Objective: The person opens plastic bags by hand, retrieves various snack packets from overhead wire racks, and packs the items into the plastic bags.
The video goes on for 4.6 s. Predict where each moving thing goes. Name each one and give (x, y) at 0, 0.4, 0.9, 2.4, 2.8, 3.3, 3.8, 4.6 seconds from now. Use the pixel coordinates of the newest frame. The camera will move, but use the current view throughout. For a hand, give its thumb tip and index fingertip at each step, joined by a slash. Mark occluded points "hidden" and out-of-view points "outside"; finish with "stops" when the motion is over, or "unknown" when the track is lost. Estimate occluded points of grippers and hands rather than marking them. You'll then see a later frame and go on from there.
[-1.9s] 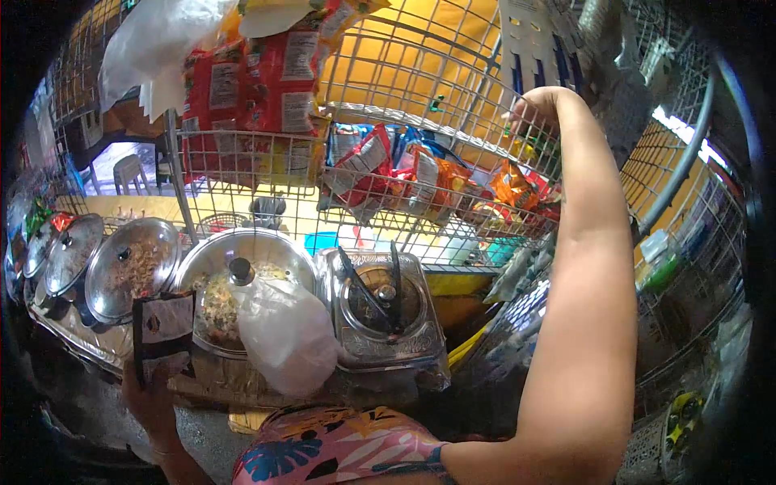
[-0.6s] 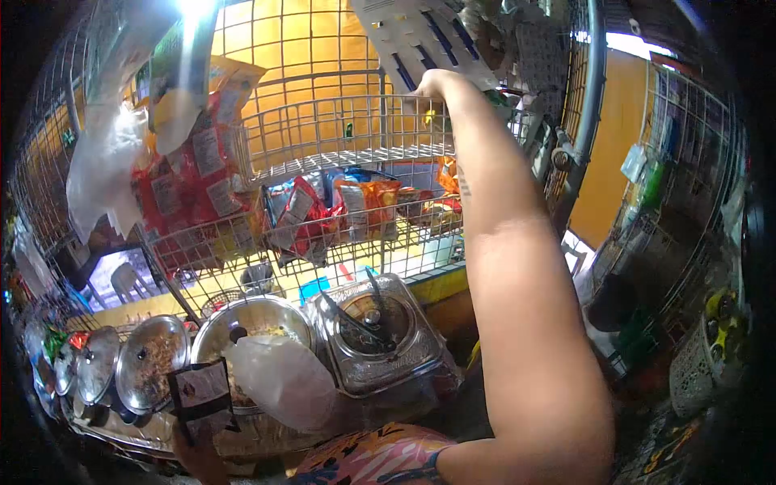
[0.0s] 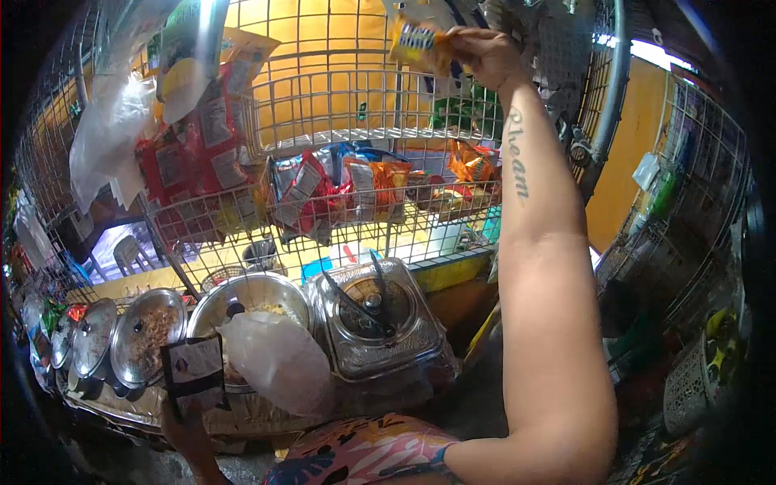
black and white snack packet: (195, 375) (190, 372) (190, 365) (191, 365) (195, 362) (196, 367) (196, 365) (196, 358)
yellow snack packet: (420, 45) (541, 67) (529, 81) (527, 82) hidden hidden hidden hidden
left hand: (195, 403)/(171, 392) (190, 401)/(172, 391) (188, 394)/(168, 384) (188, 391)/(172, 381) (192, 388)/(172, 377) (192, 392)/(170, 382) (192, 389)/(176, 381) (191, 383)/(171, 374)
right hand: (455, 46)/(453, 39) (552, 58)/(554, 63) (524, 67)/(542, 74) (538, 76)/(534, 71) (513, 61)/(516, 64) (487, 74)/(487, 82) (492, 70)/(494, 68) (497, 69)/(489, 68)

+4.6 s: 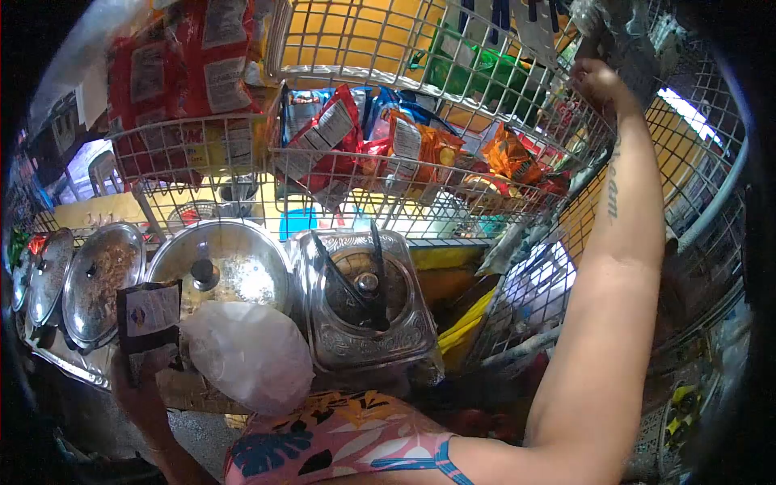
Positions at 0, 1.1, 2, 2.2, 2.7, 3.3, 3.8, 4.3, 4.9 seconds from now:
black and white snack packet: (150, 327) outside (541, 34) (565, 45) (579, 80) (592, 104) (33, 324) hidden hidden
red corn snack packet: hidden (486, 360) (484, 384) (490, 388) (492, 386) (456, 382) (166, 452) (96, 411) (53, 394)
left hand: (144, 360)/(121, 346) outside (562, 29)/(552, 13) (570, 34)/(569, 15) (575, 54)/(580, 38) (561, 77)/(551, 44) unknown
right hand: (574, 74)/(565, 69) (534, 331)/(531, 325) (498, 367)/(504, 361) (500, 366)/(505, 363) (499, 376)/(505, 366) (471, 367)/(472, 364) (140, 415)/(156, 364) (68, 369)/(78, 348) (46, 381)/(48, 375)

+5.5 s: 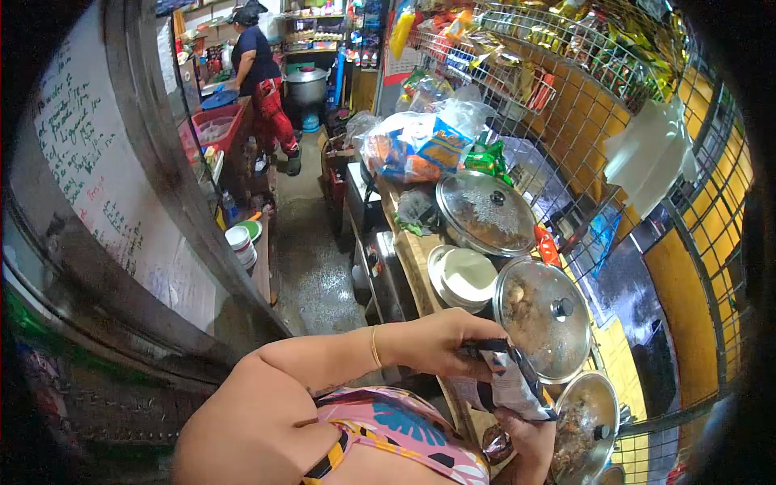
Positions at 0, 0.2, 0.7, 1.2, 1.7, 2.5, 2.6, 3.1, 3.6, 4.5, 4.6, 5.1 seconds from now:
black and white snack packet: (507, 378) (550, 348) (464, 154) (566, 102) hidden hidden hidden hidden hidden hidden hidden hidden
red corn snack packet: (497, 443) (515, 411) (436, 214) (410, 174) (401, 128) (431, 114) (428, 115) (412, 122) (406, 171) (470, 174) (491, 160) outside
left hand: (482, 383)/(509, 356) (483, 311)/(510, 273) (438, 233)/(452, 218) (416, 187)/(423, 175) (404, 140)/(417, 130) (436, 124)/(442, 119) (434, 125)/(441, 121) (411, 120)/(425, 126) (399, 170)/(419, 178) (414, 202)/(418, 198) (407, 198)/(410, 196) (386, 185)/(387, 186)
right hand: (496, 417)/(512, 383) (539, 384)/(554, 367) (454, 174)/(481, 169) (565, 127)/(606, 116) unknown

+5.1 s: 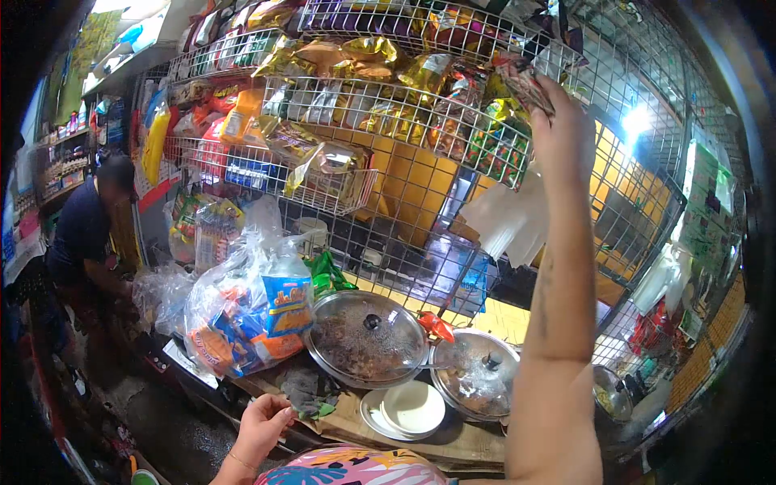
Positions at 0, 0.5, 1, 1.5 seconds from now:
left hand: (290, 409)/(289, 409) (286, 406)/(285, 407) (271, 414)/(271, 414) (272, 420)/(271, 421)
right hand: (541, 109)/(541, 80) (506, 71)/(504, 69) (465, 88)/(468, 75) (475, 93)/(474, 86)

